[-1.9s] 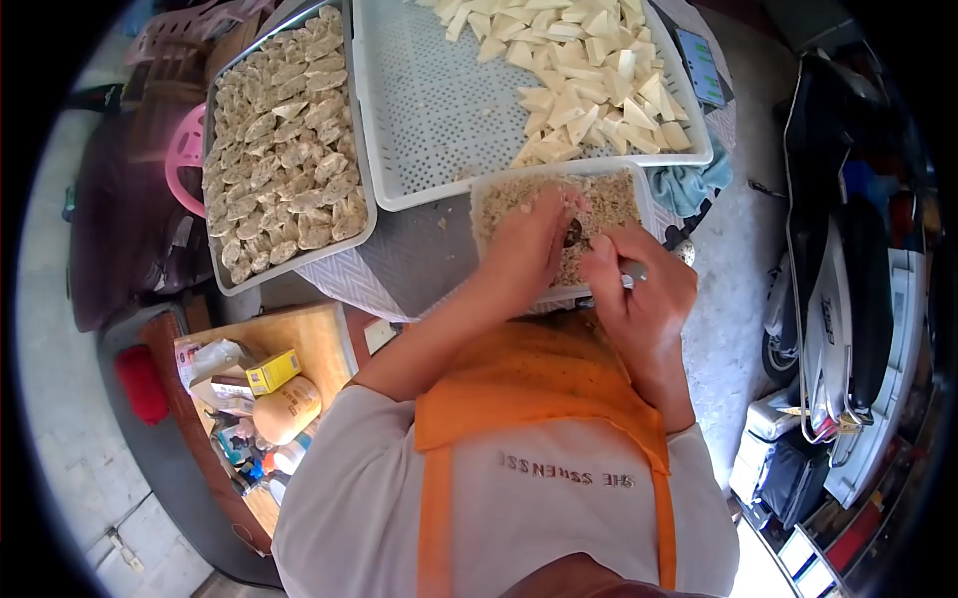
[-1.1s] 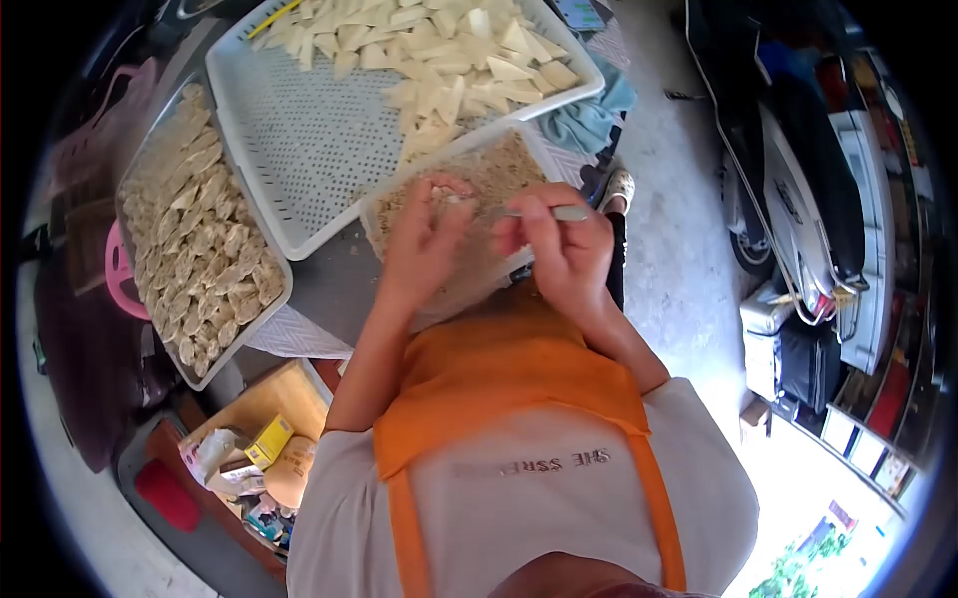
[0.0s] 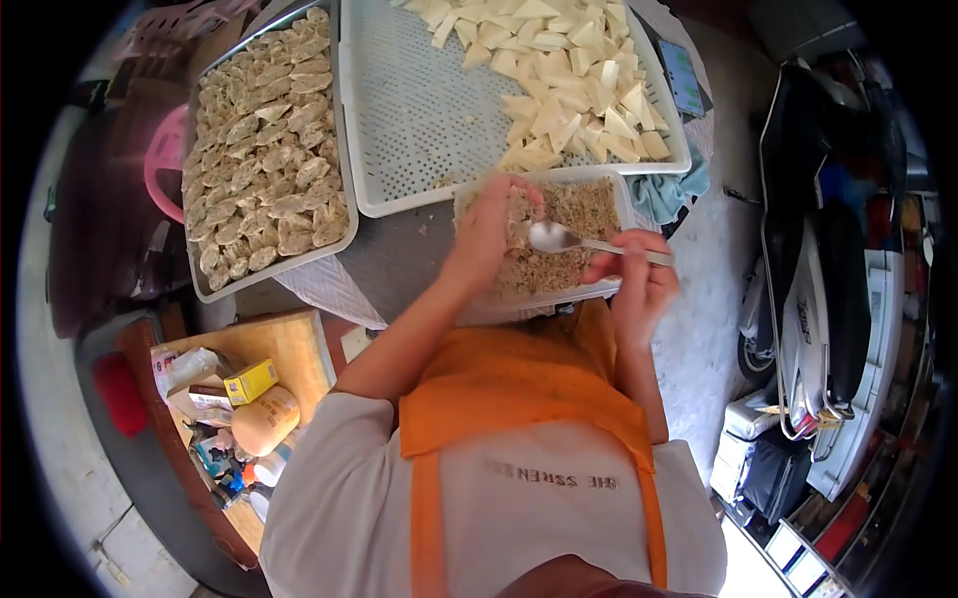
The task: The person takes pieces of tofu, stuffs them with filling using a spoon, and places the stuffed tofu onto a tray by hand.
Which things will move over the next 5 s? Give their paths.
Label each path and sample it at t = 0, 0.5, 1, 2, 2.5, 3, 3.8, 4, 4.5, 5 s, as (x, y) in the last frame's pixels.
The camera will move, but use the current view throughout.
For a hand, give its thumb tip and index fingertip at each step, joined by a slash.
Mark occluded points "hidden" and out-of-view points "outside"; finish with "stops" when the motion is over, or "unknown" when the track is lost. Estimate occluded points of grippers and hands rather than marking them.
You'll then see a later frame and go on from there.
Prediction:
metal spoon: (599, 245) (599, 231) (595, 234) (603, 242) (627, 233) (615, 234) (591, 231) stops
triangular tofu piece: (516, 217) (535, 207) (524, 208) (513, 237) (524, 212) (351, 123) (224, 82) (238, 87) hidden hidden
left hand: (498, 174)/(535, 200) (535, 201)/(530, 240) (525, 197)/(529, 240) (503, 175)/(527, 209) (545, 224)/(548, 197) (516, 186)/(511, 232) (233, 80)/(224, 72) (244, 89)/(238, 89) (467, 50)/(447, 37) (465, 64)/(446, 48)
right hand: (633, 241)/(619, 237) (619, 230)/(607, 224) (618, 230)/(606, 227) (630, 238)/(614, 234) (668, 232)/(650, 230) (653, 231)/(635, 227) (613, 232)/(605, 229) stops

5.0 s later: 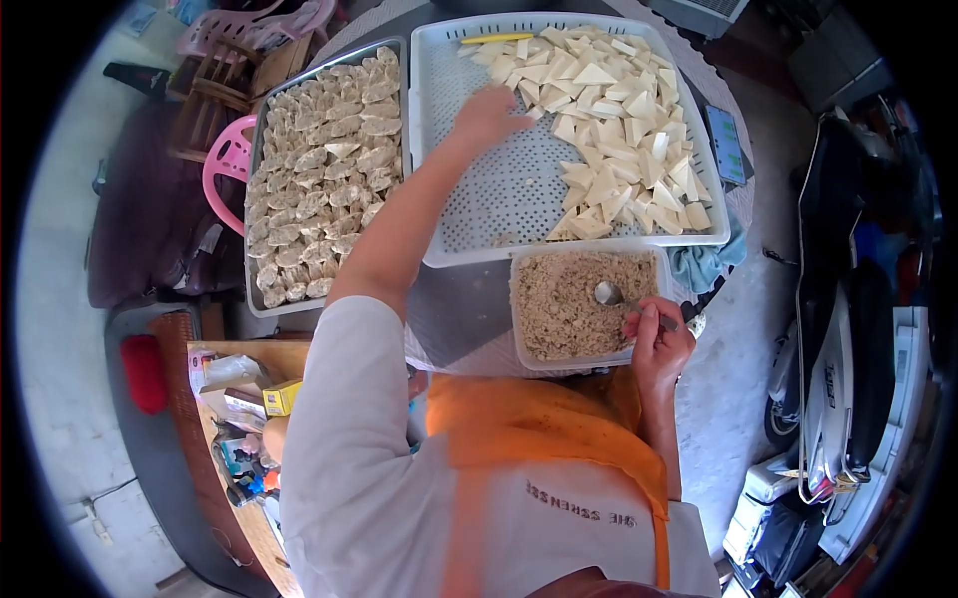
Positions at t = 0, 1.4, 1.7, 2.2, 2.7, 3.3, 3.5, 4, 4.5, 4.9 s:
metal spoon: (632, 305) (615, 328) (649, 313) (634, 300) (635, 314) (669, 318) (669, 317) (623, 319) (643, 318) (642, 308)
triangular tofu piece: hidden (590, 287) (574, 284) (555, 274) (584, 299) (575, 298) (575, 293) (573, 296) (580, 281) (570, 303)
left hand: (527, 126)/(510, 108) (584, 281)/(614, 263) (577, 284)/(597, 265) (556, 273)/(578, 257) (582, 305)/(610, 280) (584, 274)/(597, 275) (585, 280)/(598, 280) (562, 255)/(594, 270) (576, 260)/(599, 275) (579, 262)/(582, 298)
right hand: (649, 308)/(644, 304) (618, 345)/(623, 334) (659, 319)/(653, 312) (670, 292)/(651, 292) (639, 311)/(641, 310) (699, 311)/(684, 314) (706, 317)/(689, 314) (648, 318)/(635, 312) (679, 318)/(665, 314) (663, 307)/(653, 304)

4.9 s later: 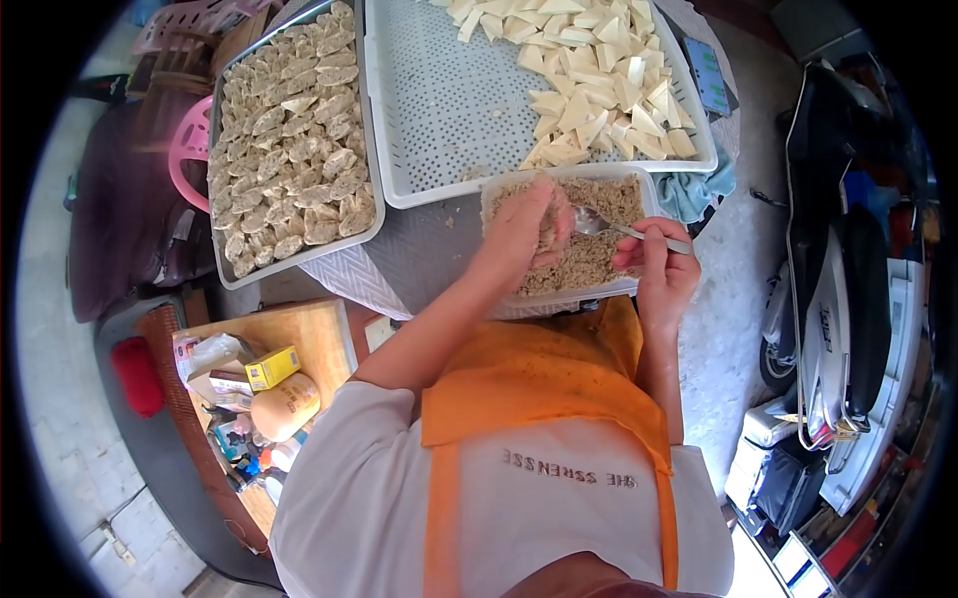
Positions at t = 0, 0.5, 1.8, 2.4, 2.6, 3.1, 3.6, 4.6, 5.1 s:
metal spoon: (629, 232) (614, 233) (654, 236) (644, 236) (640, 236) (644, 238) (652, 240) (621, 238) (638, 234)
triangular tofu piece: (548, 227) (545, 228) (566, 208) (558, 199) (566, 204) (548, 229) (550, 198) (551, 231) (570, 209)
left hand: (554, 183)/(561, 222) (547, 184)/(559, 227) (583, 224)/(591, 185) (555, 191)/(562, 222) (563, 197)/(564, 235) (552, 188)/(567, 225) (556, 192)/(560, 227) (540, 177)/(584, 207) (572, 205)/(559, 247)
right hand: (652, 230)/(641, 227) (634, 228)/(621, 225) (696, 236)/(676, 234) (677, 236)/(662, 233) (672, 235)/(658, 232) (676, 238)/(661, 233) (685, 241)/(670, 235) (655, 244)/(637, 238) (670, 233)/(656, 231)

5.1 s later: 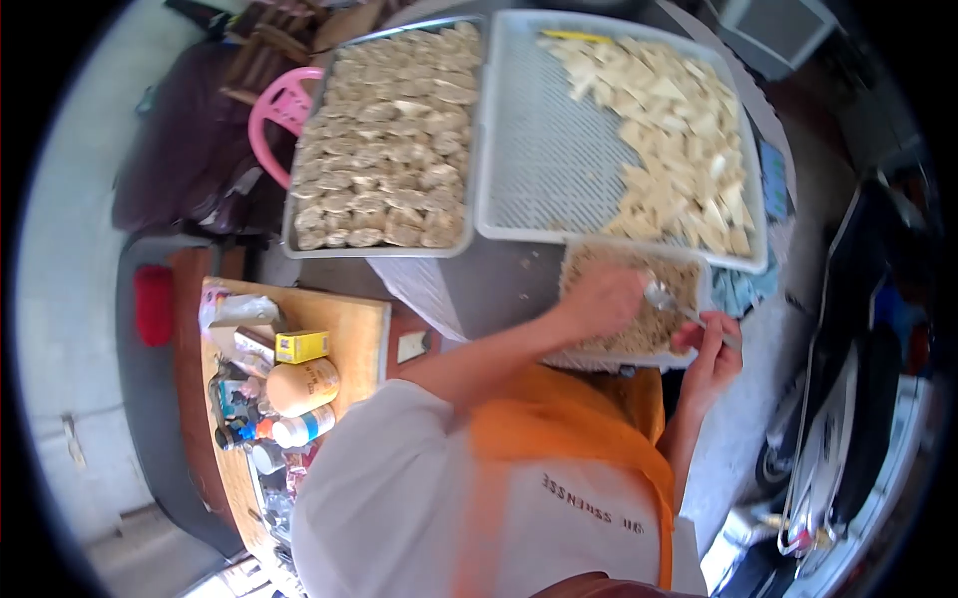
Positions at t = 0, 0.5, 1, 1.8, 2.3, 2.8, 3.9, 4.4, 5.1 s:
metal spoon: (690, 315) (669, 307) (671, 305) (672, 307) (672, 307) (663, 300) (627, 352) (633, 295) (652, 305)
triangular tofu piece: (644, 281) (455, 133) (354, 80) hidden hidden hidden hidden hidden hidden
triangular tofu piece: hidden hidden hidden hidden hidden (632, 79) (608, 305) (575, 277) (606, 281)
left hand: (647, 278)/(626, 311) (411, 89)/(403, 82) (359, 83)/(358, 80) (463, 71)/(465, 66) (656, 85)/(672, 72) (634, 90)/(636, 72) (611, 302)/(635, 285) (579, 273)/(598, 261) (601, 286)/(624, 269)
right hand: (717, 320)/(706, 316) (688, 310)/(682, 306) (692, 308)/(686, 304) (691, 306)/(683, 306) (687, 310)/(680, 308) (680, 304)/(672, 302) (640, 356)/(636, 350) (650, 283)/(637, 286) (666, 301)/(662, 303)

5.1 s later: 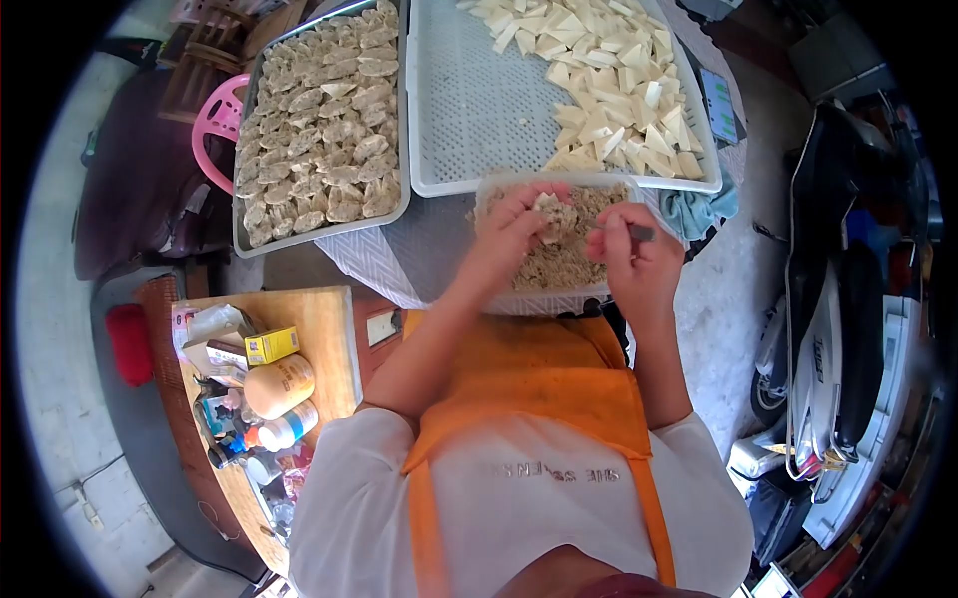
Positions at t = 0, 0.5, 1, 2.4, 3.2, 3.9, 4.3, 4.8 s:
metal spoon: (596, 227) (591, 224) (634, 222) (610, 219) (619, 230) (634, 214) (622, 222) (606, 228)
triangular tofu piece: (548, 214) (545, 218) (539, 213) (531, 216) (536, 195) (536, 205) (528, 216) hidden
left hand: (543, 220)/(565, 199) (546, 208)/(562, 205) (551, 204)/(560, 205) (501, 171)/(553, 195) (536, 198)/(530, 233) (556, 216)/(561, 189) (533, 184)/(545, 193) (522, 178)/(528, 219)
right hand: (610, 220)/(606, 223) (610, 205)/(608, 218) (672, 206)/(651, 212) (648, 209)/(629, 212) (645, 221)/(629, 227) (674, 206)/(653, 210) (652, 212)/(637, 216) (623, 218)/(613, 222)

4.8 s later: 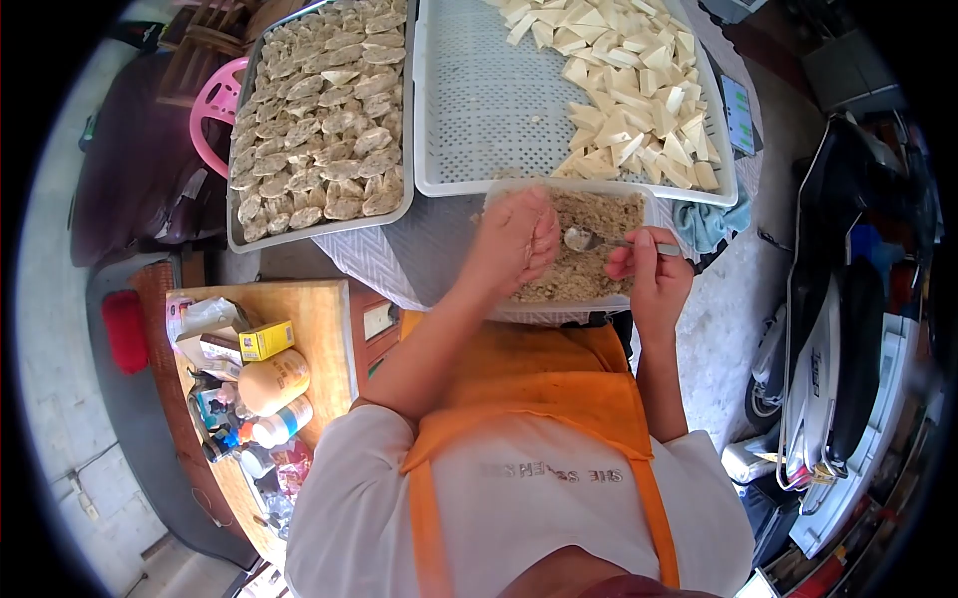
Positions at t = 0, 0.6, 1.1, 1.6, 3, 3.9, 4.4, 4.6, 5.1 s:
metal spoon: (621, 244) (618, 247) (611, 258) (653, 239) (625, 248) (616, 249) stops
triangular tofu piece: hidden hidden (551, 240) (549, 209) (554, 227) (300, 86) (247, 68) (250, 71) hidden
left hand: (537, 186)/(541, 232) (548, 197)/(543, 242) (546, 196)/(567, 215) (563, 214)/(573, 200) (554, 208)/(548, 255) (354, 82)/(368, 119) (253, 71)/(244, 62) (259, 79)/(259, 75) (319, 14)/(318, 15)
right hand: (641, 235)/(629, 238) (637, 239)/(626, 241) (632, 249)/(617, 251) (687, 235)/(670, 235) (644, 242)/(632, 242) (641, 241)/(631, 241) (648, 239)/(635, 248) stops

